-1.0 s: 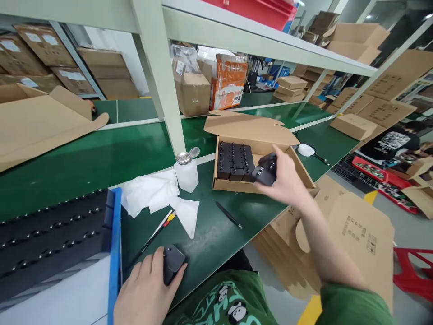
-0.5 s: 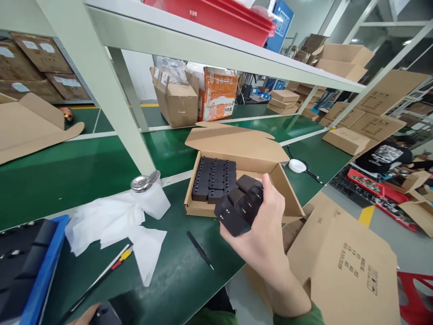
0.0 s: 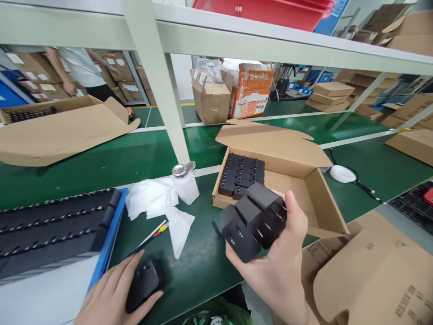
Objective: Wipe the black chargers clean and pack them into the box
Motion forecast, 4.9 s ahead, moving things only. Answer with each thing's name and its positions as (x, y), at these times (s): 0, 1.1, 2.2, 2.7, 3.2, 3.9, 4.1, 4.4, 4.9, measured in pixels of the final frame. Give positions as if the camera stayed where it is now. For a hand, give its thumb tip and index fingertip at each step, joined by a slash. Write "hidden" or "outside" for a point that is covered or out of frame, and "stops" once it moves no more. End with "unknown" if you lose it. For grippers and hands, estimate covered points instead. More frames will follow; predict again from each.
bunch of black chargers: (249, 229) (176, 307) (157, 321) outside outside (182, 320) (193, 324) (213, 286) (195, 271)
black charger: (270, 209) (192, 285) (176, 299) (168, 311) (168, 318) (199, 306) (211, 312) (224, 285) (213, 274)
left hand: (155, 289)/(143, 257) (139, 270)/(174, 262) (119, 282)/(156, 267) (126, 281)/(159, 271) (121, 285)/(156, 273) (157, 277)/(177, 278) (175, 272)/(185, 288) (186, 248)/(194, 254) (172, 278)/(184, 267)
right hand: (233, 232)/(289, 191) (170, 320)/(162, 282) outside/(160, 312) outside/(148, 323) outside outside/(164, 292) outside/(174, 295) (205, 298)/(204, 266) (203, 243)/(199, 223)

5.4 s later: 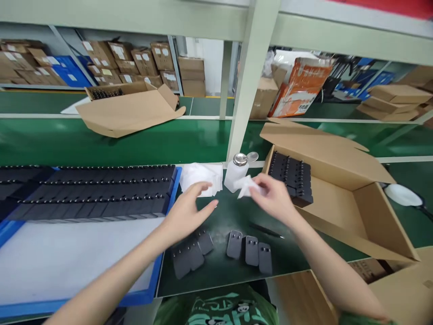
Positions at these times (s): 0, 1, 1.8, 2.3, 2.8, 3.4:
black charger: (265, 258) (265, 258) (265, 258) (265, 258) (263, 254) (257, 264)
white wiping cloth: (246, 186) (260, 164) (259, 162) (274, 218) (250, 222) (248, 239)
white dispenser bottle with metal flip lid: (236, 173) (248, 156) (245, 161) (243, 180) stops
left hand: (215, 202)/(213, 186) (244, 163)/(245, 150) (242, 176)/(236, 157) (239, 211)/(225, 180) (260, 263)/(231, 233) (257, 272)/(225, 227)
right hand: (251, 188)/(254, 192) (261, 152)/(258, 152) (263, 151)/(259, 153) (278, 215)/(273, 212) (254, 216)/(251, 220) (269, 242)/(260, 255)

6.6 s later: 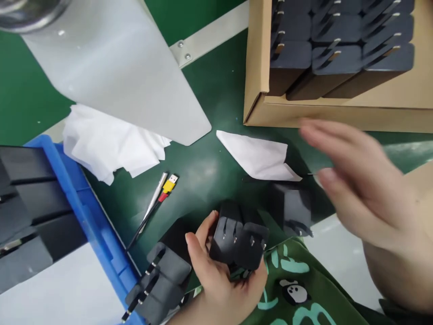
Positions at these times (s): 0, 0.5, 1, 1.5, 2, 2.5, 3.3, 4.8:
bunch of black chargers: (238, 238) (238, 238) (252, 248) hidden hidden hidden hidden hidden
black charger: (296, 210) (296, 249) (289, 253) hidden hidden hidden hidden hidden
left hand: (250, 246)/(188, 236) (246, 250)/(186, 239) (240, 247)/(216, 206) unknown
right hand: (324, 171)/(301, 136) (309, 249)/(280, 231) (270, 261)/(294, 204) unknown

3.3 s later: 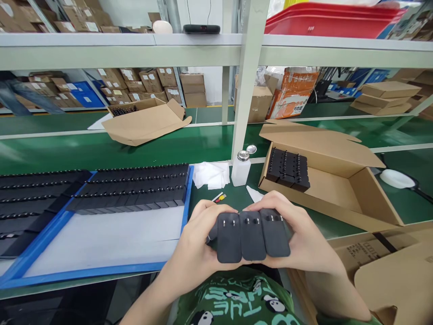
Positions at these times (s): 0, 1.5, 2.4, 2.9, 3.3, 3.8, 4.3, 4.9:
bunch of black chargers: (242, 237) (239, 231) (239, 232) (241, 238) (240, 239) (254, 232) (253, 228) (250, 222)
black charger: (275, 233) (272, 234) (272, 241) (277, 249) (276, 251) (270, 231) (268, 227) (264, 224)
white wiping cloth: (254, 194) (254, 194) (254, 194) (254, 194) (254, 194) (254, 194) (259, 192) (267, 198)
left hand: (245, 254)/(237, 219) (240, 231)/(237, 209) (240, 235)/(239, 208) (235, 234)/(237, 214) (233, 232)/(236, 214) (255, 247)/(251, 227) (274, 256)/(282, 250) (271, 240)/(279, 237)
right hand: (255, 254)/(251, 217) (257, 234)/(252, 206) (250, 259)/(264, 211) (257, 276)/(279, 236) (254, 284)/(272, 235) (263, 252)/(260, 220) (262, 198)/(260, 201) (260, 219)/(268, 218)

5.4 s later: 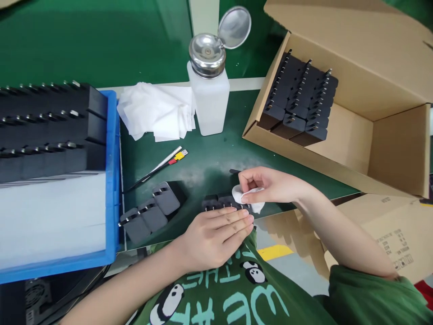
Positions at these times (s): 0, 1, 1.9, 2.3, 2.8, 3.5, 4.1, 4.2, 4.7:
bunch of black chargers: (216, 205) (216, 207) (220, 217) (215, 251) (212, 239) (200, 248) (193, 272) (192, 272) outside
black charger: (241, 207) (241, 209) (247, 219) (270, 266) (267, 256) (278, 227) (274, 204) stops
white wiping cloth: (248, 197) (211, 196) (252, 190) (252, 190) (252, 190) (252, 190) (226, 178) (219, 188) hidden
left hand: (247, 230)/(254, 228) (246, 232)/(252, 228) (222, 222)/(223, 202) (218, 250)/(221, 233) (204, 228)/(216, 222) (170, 270)/(185, 275) (162, 288)/(174, 295) (161, 293)/(173, 294) outside/(183, 300)
right hand: (237, 203)/(249, 196) (220, 204)/(236, 196) (232, 229)/(232, 203) (240, 256)/(240, 237) (238, 247)/(237, 229) (256, 236)/(279, 205) (225, 197)/(214, 190) (231, 194)/(220, 193) outside

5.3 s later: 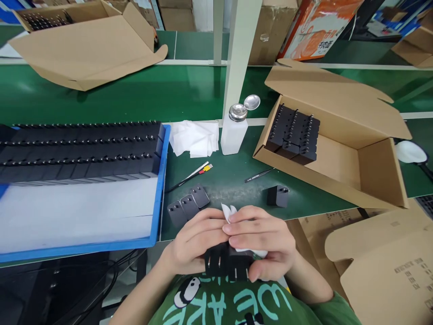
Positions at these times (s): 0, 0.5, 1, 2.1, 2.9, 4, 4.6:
bunch of black chargers: (228, 263) (235, 265) (236, 264) (229, 251) (234, 240) (233, 240) (230, 232)
white wiping cloth: (233, 218) (246, 224) (254, 225) (236, 176) stops
left hand: (227, 258)/(232, 238) (239, 266)/(243, 242) (240, 267)/(246, 242) (227, 254)/(234, 229) (241, 254)/(236, 214) (245, 273)/(235, 214) (243, 266)/(236, 206)
right hand: (253, 281)/(229, 244) (263, 293)/(244, 258) (264, 295)/(252, 255) (255, 259)/(251, 250) (247, 267)/(248, 217) (240, 255)/(245, 213) (237, 247)/(248, 211)

